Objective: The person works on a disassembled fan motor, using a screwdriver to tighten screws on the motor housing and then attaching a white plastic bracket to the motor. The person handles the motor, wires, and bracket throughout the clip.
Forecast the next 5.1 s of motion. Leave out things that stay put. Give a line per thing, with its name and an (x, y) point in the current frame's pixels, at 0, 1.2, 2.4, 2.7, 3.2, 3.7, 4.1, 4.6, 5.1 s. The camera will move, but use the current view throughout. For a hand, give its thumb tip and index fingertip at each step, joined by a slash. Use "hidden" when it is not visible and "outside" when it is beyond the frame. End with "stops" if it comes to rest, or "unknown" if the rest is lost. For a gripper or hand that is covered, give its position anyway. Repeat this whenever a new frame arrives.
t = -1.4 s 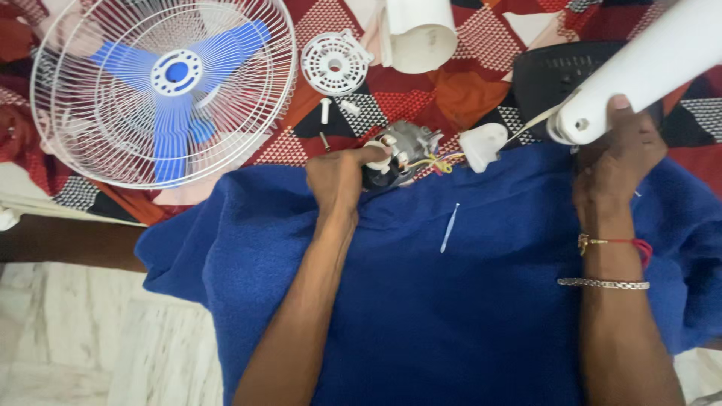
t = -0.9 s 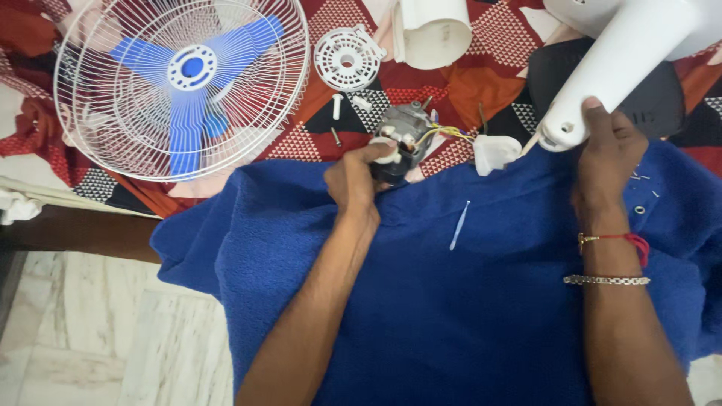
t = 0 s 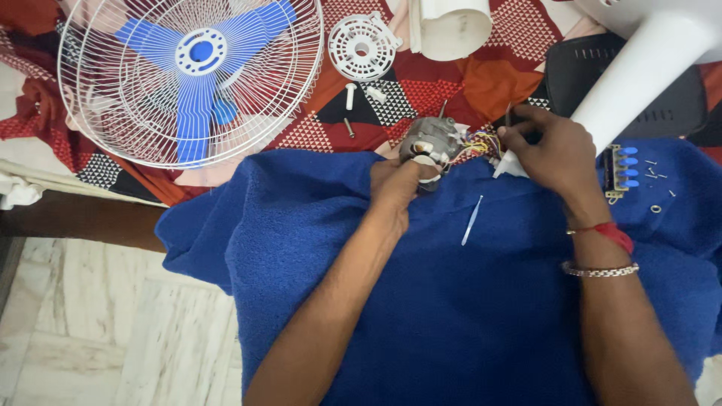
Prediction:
grey metal fan motor: (430, 148) (440, 147) (437, 151) (437, 161) (446, 153) (433, 166) (436, 166) (430, 158) (428, 169)
white plastic bracket: (511, 165) (517, 163) (528, 157) (541, 152) (557, 143) (536, 162) (531, 168) (535, 158) (509, 160)
left hand: (434, 170)/(433, 154) (441, 183)/(424, 117) (434, 181)/(430, 126) (425, 196)/(435, 138) (428, 168)/(448, 127) (450, 161)/(412, 115) (447, 176)/(420, 138) (447, 148)/(417, 153) (454, 162)/(395, 141)
right hand: (502, 129)/(520, 109) (583, 219)/(577, 208) (530, 167)/(534, 144) (546, 150)/(551, 134) (567, 137)/(591, 121) (541, 163)/(552, 141) (540, 169)/(546, 148) (544, 162)/(556, 143) (518, 173)/(525, 153)

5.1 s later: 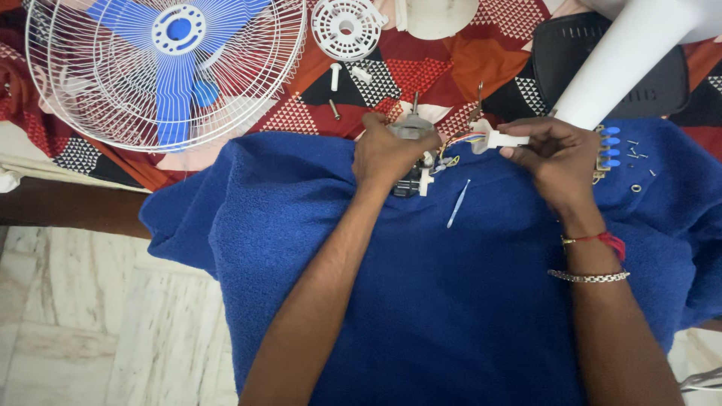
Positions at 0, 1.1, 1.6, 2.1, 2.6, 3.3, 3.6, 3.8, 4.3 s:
grey metal fan motor: (412, 149) (414, 152) (418, 144) (396, 145) (412, 153) (418, 153) stops
white plastic bracket: (494, 138) (497, 154) (492, 161) (495, 160) (495, 158) (501, 153) (501, 148) (496, 150) (493, 148)
left hand: (438, 140)/(378, 120) (437, 139)/(397, 136) (440, 148)/(396, 114) (479, 179)/(481, 105) (428, 129)/(386, 132) (444, 140)/(382, 128) (441, 128)/(390, 123) (447, 128)/(391, 126) (441, 133)/(401, 125)
right hand: (503, 151)/(510, 130) (491, 177)/(504, 128) (491, 184)/(493, 125) (503, 184)/(517, 92) (507, 171)/(550, 76) (497, 179)/(499, 123) (491, 175)/(502, 118) (491, 174)/(493, 126) (482, 172)/(488, 121)

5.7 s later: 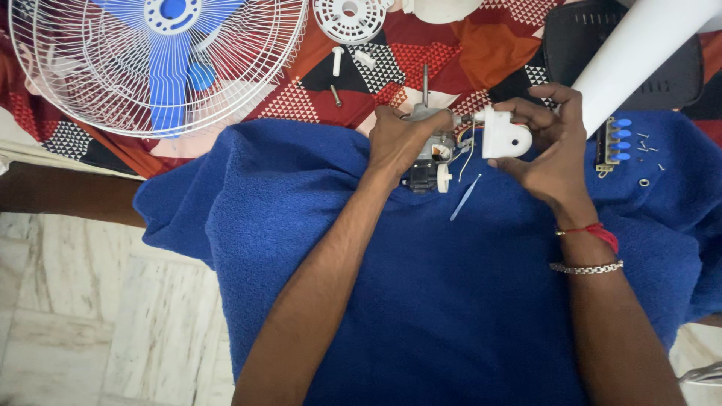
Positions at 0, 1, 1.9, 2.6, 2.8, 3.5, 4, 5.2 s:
grey metal fan motor: (429, 147) (430, 140) (447, 120) (445, 122) (433, 139) (430, 155) (429, 152) (436, 152)
white plastic bracket: (504, 135) (509, 130) (528, 122) (526, 120) (509, 128) (505, 153) stops
left hand: (450, 122)/(402, 115) (457, 111)/(416, 109) (470, 140)/(436, 91) (472, 137)/(436, 94) (462, 130)/(424, 99) (445, 123)/(436, 142) (440, 116)/(434, 141) (459, 131)/(419, 117)
right hand: (485, 158)/(533, 91) (498, 155)/(537, 92) (538, 127)/(533, 121) (529, 122)/(524, 116) (505, 142)/(513, 120) (494, 161)/(497, 139) (489, 177)/(495, 128) (491, 177)/(482, 117)

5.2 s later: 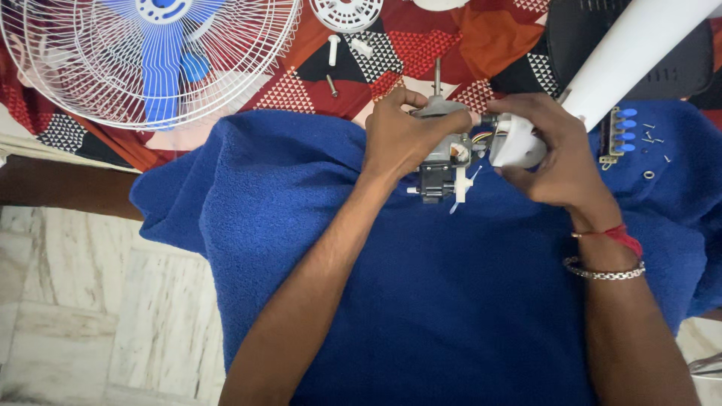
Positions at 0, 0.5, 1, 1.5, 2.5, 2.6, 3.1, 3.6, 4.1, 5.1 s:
grey metal fan motor: (442, 144) (444, 147) (444, 146) (471, 129) (448, 143) (443, 148) (442, 154) (446, 152) (463, 131) (450, 158)
white plastic bracket: (517, 142) (509, 139) (505, 136) (520, 143) (525, 145) (524, 142) (527, 157) (524, 162) (540, 156) (527, 147)
left hand: (467, 122)/(425, 106) (471, 125)/(426, 109) (477, 130)/(433, 108) (483, 152)/(472, 96) (479, 123)/(439, 87) (469, 119)/(435, 102) (468, 113)/(452, 136) (474, 131)/(438, 115) (483, 152)/(457, 108) (468, 111)/(463, 141)
right hand: (500, 171)/(492, 106) (494, 123)/(490, 110) (489, 138)/(495, 116) (515, 126)/(505, 123) (501, 153)/(511, 112) (498, 157)/(509, 114) (505, 164)/(507, 129) (506, 143)/(504, 126) (537, 109)/(523, 114) (513, 151)/(506, 130)

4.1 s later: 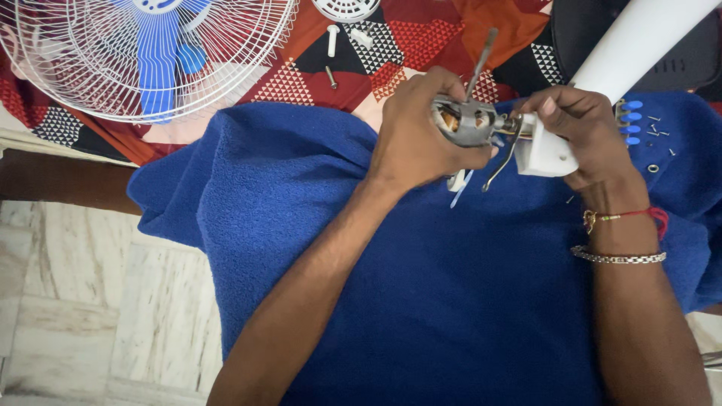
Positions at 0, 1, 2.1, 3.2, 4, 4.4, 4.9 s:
grey metal fan motor: (465, 124) (451, 151) (442, 141) (458, 139) stops
white plastic bracket: (544, 149) (530, 140) (521, 154) (525, 165) (528, 166) (517, 172) (515, 161)
left hand: (485, 145)/(459, 100) (469, 103)/(464, 135) (458, 95)/(456, 133) (471, 110)/(455, 111) (475, 112)/(453, 120) (475, 125)/(454, 95) (473, 131)/(451, 96)
right hand: (541, 101)/(527, 106) (515, 145)/(509, 123) (500, 152)/(505, 140) (520, 151)/(526, 135) (520, 138)/(506, 139) (515, 131)/(499, 142) (521, 133)/(509, 139)

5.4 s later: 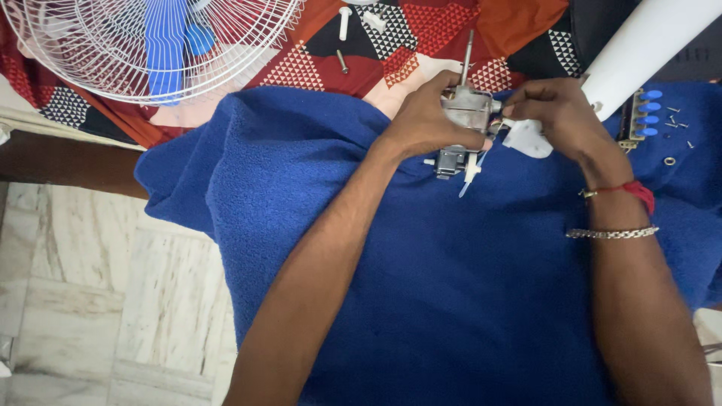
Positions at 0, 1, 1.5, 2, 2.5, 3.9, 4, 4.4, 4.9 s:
white plastic bracket: (527, 136) (530, 121) (527, 119) (522, 120) (519, 134) (522, 134) (527, 133) (522, 140) (523, 138)
left hand: (483, 145)/(464, 83) (483, 140)/(470, 82) (476, 141)/(470, 93) (478, 142)/(473, 93) (483, 144)/(471, 94) (478, 104)/(469, 98) (478, 100)/(470, 97) (472, 99)/(469, 101) (469, 95)/(468, 105)
right hand: (511, 112)/(507, 116) (522, 130)/(513, 107) (513, 120)/(516, 104) (502, 125)/(510, 101) (519, 104)/(508, 107) (504, 167)/(502, 111) (494, 168)/(505, 114) (511, 105)/(505, 110) (507, 108)/(498, 111)

